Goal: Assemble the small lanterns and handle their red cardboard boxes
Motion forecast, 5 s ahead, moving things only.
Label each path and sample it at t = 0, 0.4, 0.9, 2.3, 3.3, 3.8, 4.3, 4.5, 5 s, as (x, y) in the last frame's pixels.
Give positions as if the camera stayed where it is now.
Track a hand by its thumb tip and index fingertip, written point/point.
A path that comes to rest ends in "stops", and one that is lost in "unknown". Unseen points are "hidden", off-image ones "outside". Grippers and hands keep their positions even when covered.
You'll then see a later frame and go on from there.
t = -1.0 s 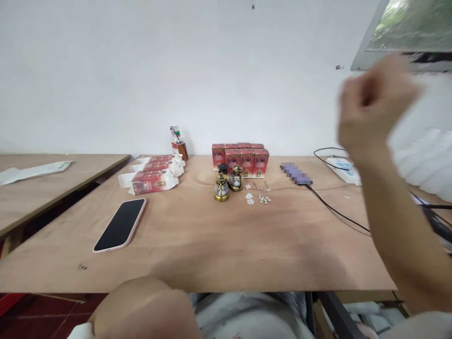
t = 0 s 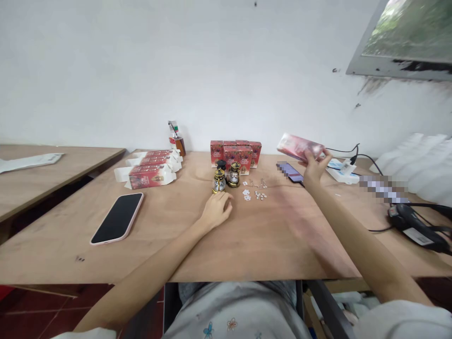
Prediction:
red cardboard box: (301, 149) (240, 201) (233, 197) (231, 194) (225, 205) (233, 209) (234, 215) (234, 211) (228, 210)
small white lantern: hidden hidden hidden (274, 183) (286, 191) (290, 191) stops
left hand: (228, 205)/(233, 202) (235, 202)/(228, 190) (227, 197)/(225, 190) (225, 196)/(215, 187) (237, 217)/(224, 189) (242, 222)/(234, 202) (243, 232)/(233, 198) (243, 229)/(239, 195) (241, 223)/(239, 198)
right hand: (307, 152)/(321, 147) (264, 197)/(260, 185) (274, 188)/(265, 180) (291, 174)/(290, 175) (294, 175)/(295, 175) (239, 224)/(243, 213) (242, 231)/(248, 212) (244, 227)/(248, 200) (251, 218)/(250, 205)

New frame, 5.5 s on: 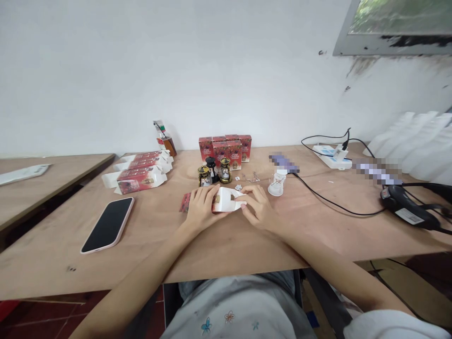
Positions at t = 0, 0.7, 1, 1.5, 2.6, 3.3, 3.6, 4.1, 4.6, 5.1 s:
red cardboard box: (215, 201) (217, 202) (218, 203) (215, 204) (156, 174) (127, 183) (125, 186) (122, 192) stops
small white lantern: (278, 183) (278, 183) (278, 183) (278, 183) (278, 183) (278, 183) (278, 178) (274, 182) (238, 199) (227, 191)
left hand: (228, 210)/(221, 187) (230, 209)/(224, 187) (230, 209)/(228, 189) (223, 208)/(231, 200) (158, 178)/(158, 163) (136, 187)/(144, 174) unknown
right hand: (243, 205)/(235, 201) (243, 207)/(234, 202) (245, 209)/(237, 205) (242, 211)/(240, 192) (250, 198)/(245, 190) (254, 194)/(249, 187) (266, 178)/(276, 165) (271, 182)/(273, 167) (240, 208)/(249, 190) (246, 197)/(245, 197)

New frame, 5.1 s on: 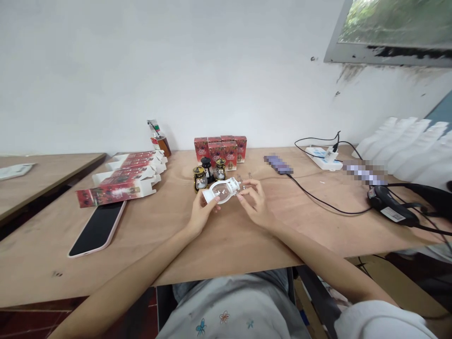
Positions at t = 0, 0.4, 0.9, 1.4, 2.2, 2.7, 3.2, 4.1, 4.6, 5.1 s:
small white lantern: (222, 191) (222, 193) (226, 198) (228, 201) (225, 197) (225, 197) (223, 197) (216, 212) (216, 209) (215, 208)
left hand: (221, 197)/(214, 194) (215, 195)/(214, 196) (223, 199)/(217, 201) (226, 203)/(221, 204) (220, 196)/(216, 198) (220, 196)/(217, 199) (220, 197)/(214, 199) (224, 209)/(222, 204) (219, 208)/(219, 202) (217, 207)/(218, 201)
right hand: (241, 197)/(240, 198) (250, 184)/(247, 186) (243, 189)/(237, 183) (240, 191)/(244, 197) (263, 176)/(263, 180) (259, 162)/(257, 161) (240, 178)/(244, 175) (224, 212)/(225, 210) (232, 206)/(231, 207) (237, 180)/(239, 183)

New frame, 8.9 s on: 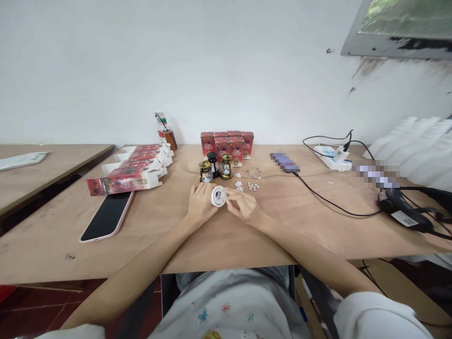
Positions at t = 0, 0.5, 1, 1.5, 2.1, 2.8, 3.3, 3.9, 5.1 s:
small white lantern: (218, 197) (217, 196) (220, 199) (222, 201) (222, 201) (221, 201) (223, 201) (222, 201) (208, 211)
left hand: (220, 196)/(217, 192) (215, 198)/(215, 190) (221, 198)/(219, 195) (222, 199)/(222, 196) (223, 199)/(222, 196) (221, 199)/(221, 195) (222, 200)/(222, 196) (223, 201)/(220, 194) (220, 217)/(217, 203)
right hand: (229, 202)/(226, 201) (241, 187)/(243, 190) (226, 200)/(224, 200) (227, 202)/(225, 204) (229, 201)/(226, 203) (227, 202)/(224, 203) (228, 202)/(226, 204) (230, 202)/(225, 202) (223, 214)/(220, 208)

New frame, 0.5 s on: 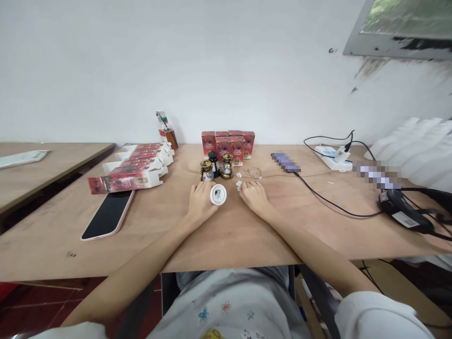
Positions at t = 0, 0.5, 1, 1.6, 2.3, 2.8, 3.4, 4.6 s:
small white lantern: (218, 195) (220, 198) (223, 200) (222, 200) (222, 201) (223, 201) (223, 200) (209, 211)
left hand: (216, 197)/(216, 190) (222, 197)/(220, 194) (223, 199)/(222, 195) (224, 199)/(222, 196) (222, 198)/(221, 195) (223, 200)/(223, 195) (223, 200)/(221, 194) (221, 216)/(217, 202)
right hand: (242, 187)/(243, 190) (227, 200)/(225, 200) (228, 202)/(226, 204) (229, 201)/(226, 202) (228, 202)/(225, 202) (229, 201)/(226, 203) (230, 202)/(226, 202) (223, 214)/(221, 208)

